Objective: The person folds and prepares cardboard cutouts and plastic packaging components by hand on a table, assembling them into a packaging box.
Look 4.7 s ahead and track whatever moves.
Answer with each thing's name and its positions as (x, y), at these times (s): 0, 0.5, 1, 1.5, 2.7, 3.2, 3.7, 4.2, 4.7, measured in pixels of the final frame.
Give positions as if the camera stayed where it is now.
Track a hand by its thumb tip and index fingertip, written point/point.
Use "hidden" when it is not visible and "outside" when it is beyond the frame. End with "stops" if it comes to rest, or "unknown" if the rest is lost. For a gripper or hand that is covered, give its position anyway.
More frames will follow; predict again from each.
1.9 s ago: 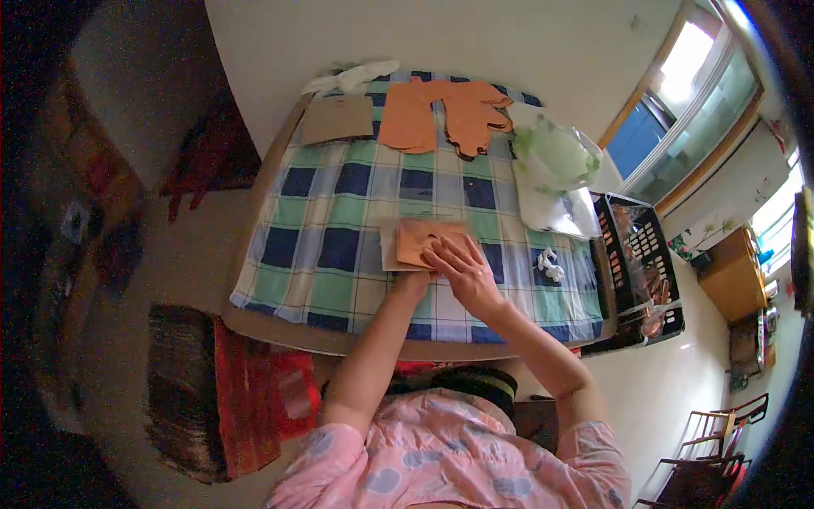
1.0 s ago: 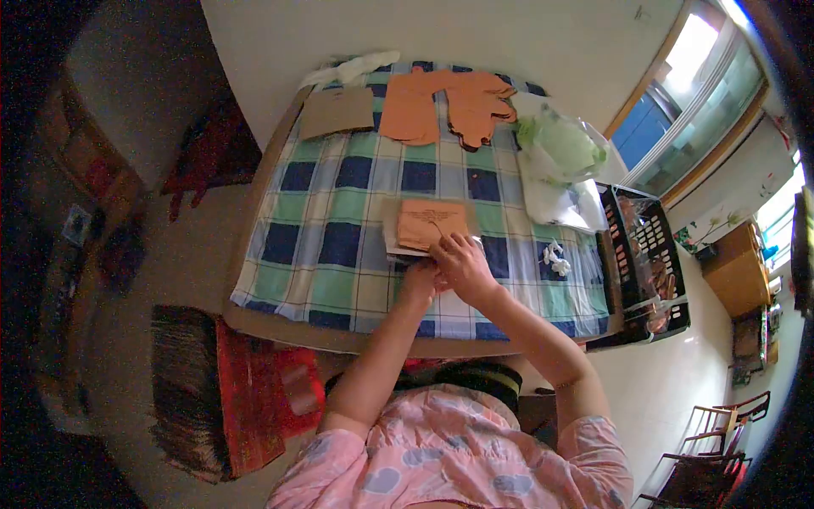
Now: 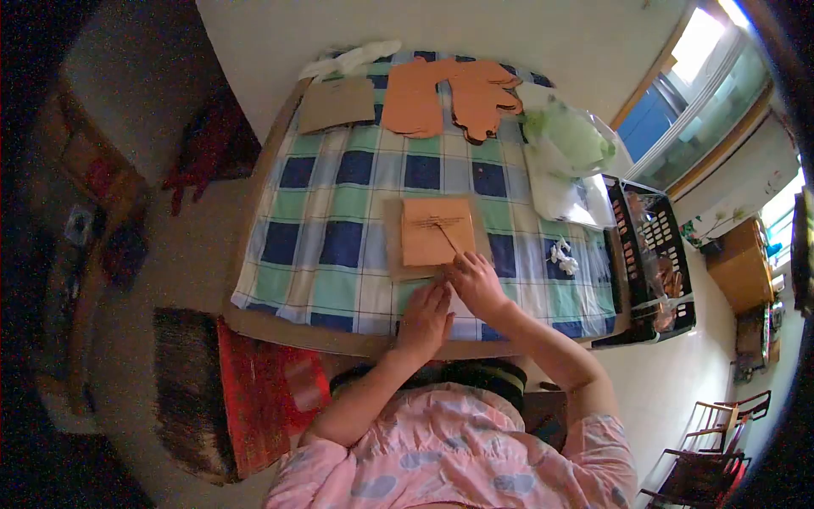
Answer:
clear plastic packet with orange cutouts and cardboard backing: (435, 234) (430, 243) (437, 252) (439, 244) stops
left hand: (450, 313)/(447, 288) (445, 324)/(444, 299) (447, 324)/(448, 302) (447, 325)/(449, 301) (428, 289)/(434, 271) (421, 282)/(427, 268) (421, 282)/(425, 270) (443, 285)/(448, 267) (434, 283)/(445, 260)
right hand: (451, 284)/(450, 270) (448, 267)/(449, 259) (452, 211)/(457, 214) (451, 262)/(446, 251) (473, 312)/(464, 294) (461, 308)/(454, 280) (481, 298)/(478, 280) (575, 244)/(577, 244) (470, 291)/(470, 276)

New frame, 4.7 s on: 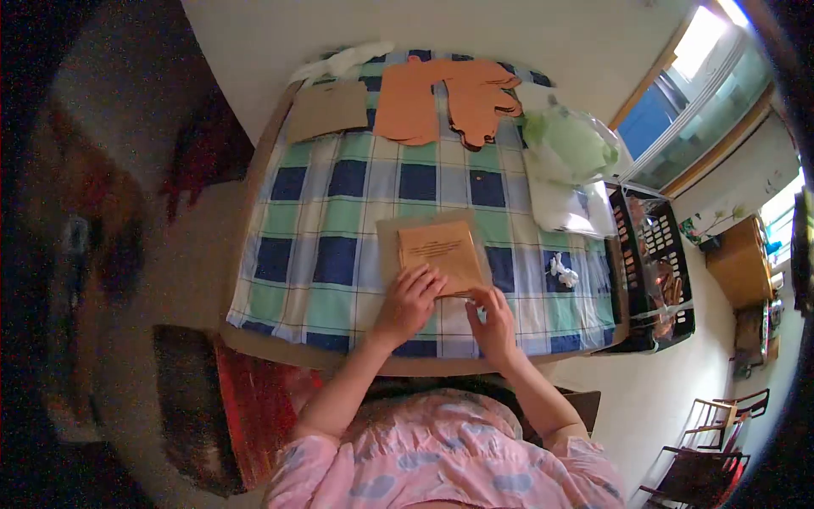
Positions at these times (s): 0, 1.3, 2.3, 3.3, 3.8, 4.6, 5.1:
left hand: (430, 300)/(442, 278) (402, 285)/(399, 265) (417, 303)/(399, 261) (404, 307)/(401, 286) (400, 310)/(398, 295) (430, 299)/(411, 254) (406, 294)/(403, 272)
right hand: (467, 309)/(467, 295) (478, 272)/(473, 253) (430, 256)/(423, 231) (418, 261)/(417, 235) (427, 257)/(418, 234) stops

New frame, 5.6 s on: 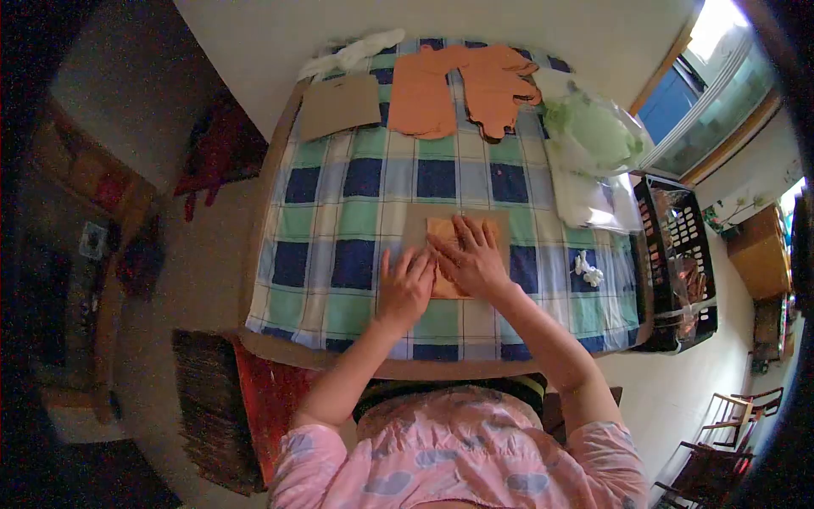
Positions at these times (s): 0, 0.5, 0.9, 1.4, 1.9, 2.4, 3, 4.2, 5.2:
thin clear plastic stick: hidden hidden hidden hidden hidden hidden hidden (628, 285) (513, 312)
left hand: (429, 277)/(430, 260) (430, 280)/(431, 260) (430, 279)/(429, 259) (428, 281)/(430, 260) (429, 281)/(432, 258) (424, 291)/(428, 261) (437, 280)/(427, 248) (453, 283)/(439, 244) (451, 283)/(439, 245)
right hand: (443, 260)/(434, 237) (443, 240)/(435, 224) (439, 238)/(432, 219) (436, 242)/(435, 220) (430, 227)/(433, 214) (431, 232)/(434, 217) (515, 238)/(518, 226) (629, 280)/(631, 278) (533, 326)/(530, 319)

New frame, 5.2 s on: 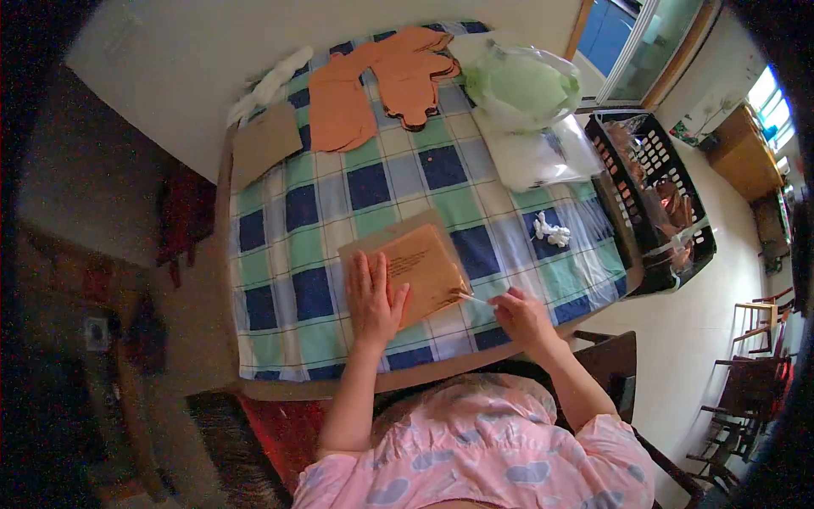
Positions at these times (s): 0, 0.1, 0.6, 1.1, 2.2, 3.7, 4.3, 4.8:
right hand: (500, 308)/(495, 302) (506, 316)/(499, 311) (506, 329)/(503, 318) (488, 316)/(493, 306) (484, 309)/(493, 308) (488, 293)/(481, 280) (485, 309)/(465, 284) (465, 284)/(470, 282)

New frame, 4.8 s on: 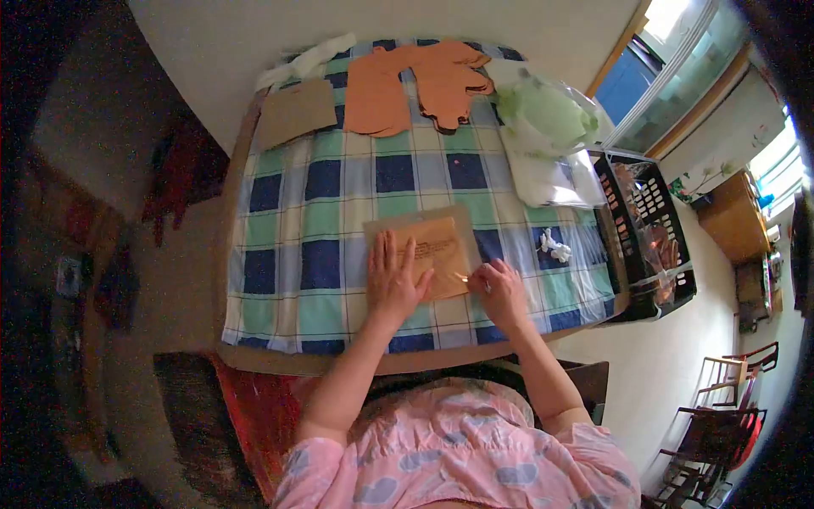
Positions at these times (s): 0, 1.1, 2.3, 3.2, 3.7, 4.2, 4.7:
left hand: (427, 270)/(409, 237) (367, 282)/(363, 264) (492, 300)/(489, 299) (479, 307)/(475, 304) (463, 321)/(459, 319) (182, 286)/(175, 282) (402, 336)/(398, 300)
right hand: (477, 278)/(481, 277) (493, 276)/(500, 278) (489, 275)/(494, 274) (483, 281)/(486, 280) (488, 279)/(492, 281) (495, 281)/(497, 271) (496, 304)/(490, 292)

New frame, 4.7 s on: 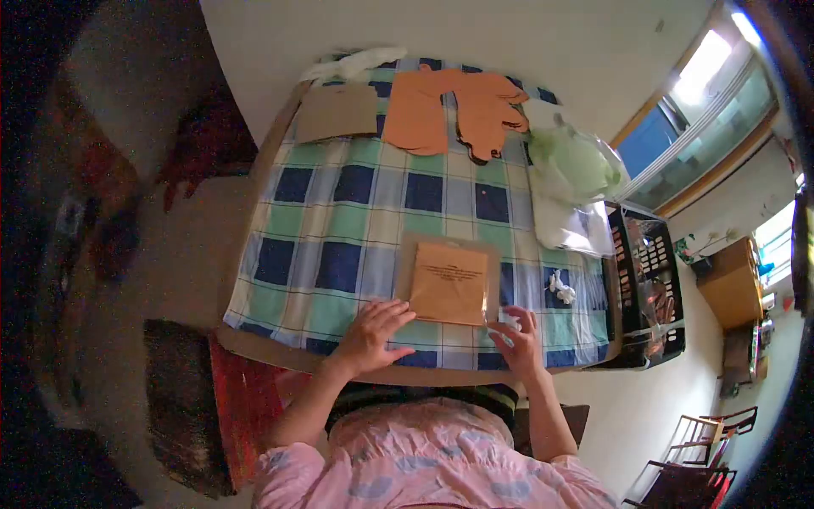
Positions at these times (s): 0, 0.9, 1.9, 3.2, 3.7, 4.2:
clear plastic packet with orange cutouts and cardboard backing: (449, 281) (448, 278) (414, 325) (188, 457) hidden hidden
left hand: (409, 350)/(413, 314) (397, 306)/(398, 301) (396, 328)/(412, 287) (179, 439)/(188, 436) (175, 414)/(174, 409) (186, 397)/(180, 388)
right hand: (502, 333)/(498, 321) (506, 307)/(508, 298) (463, 340)/(460, 335) (479, 310)/(475, 304) (506, 317)/(503, 309) (660, 306)/(663, 302)

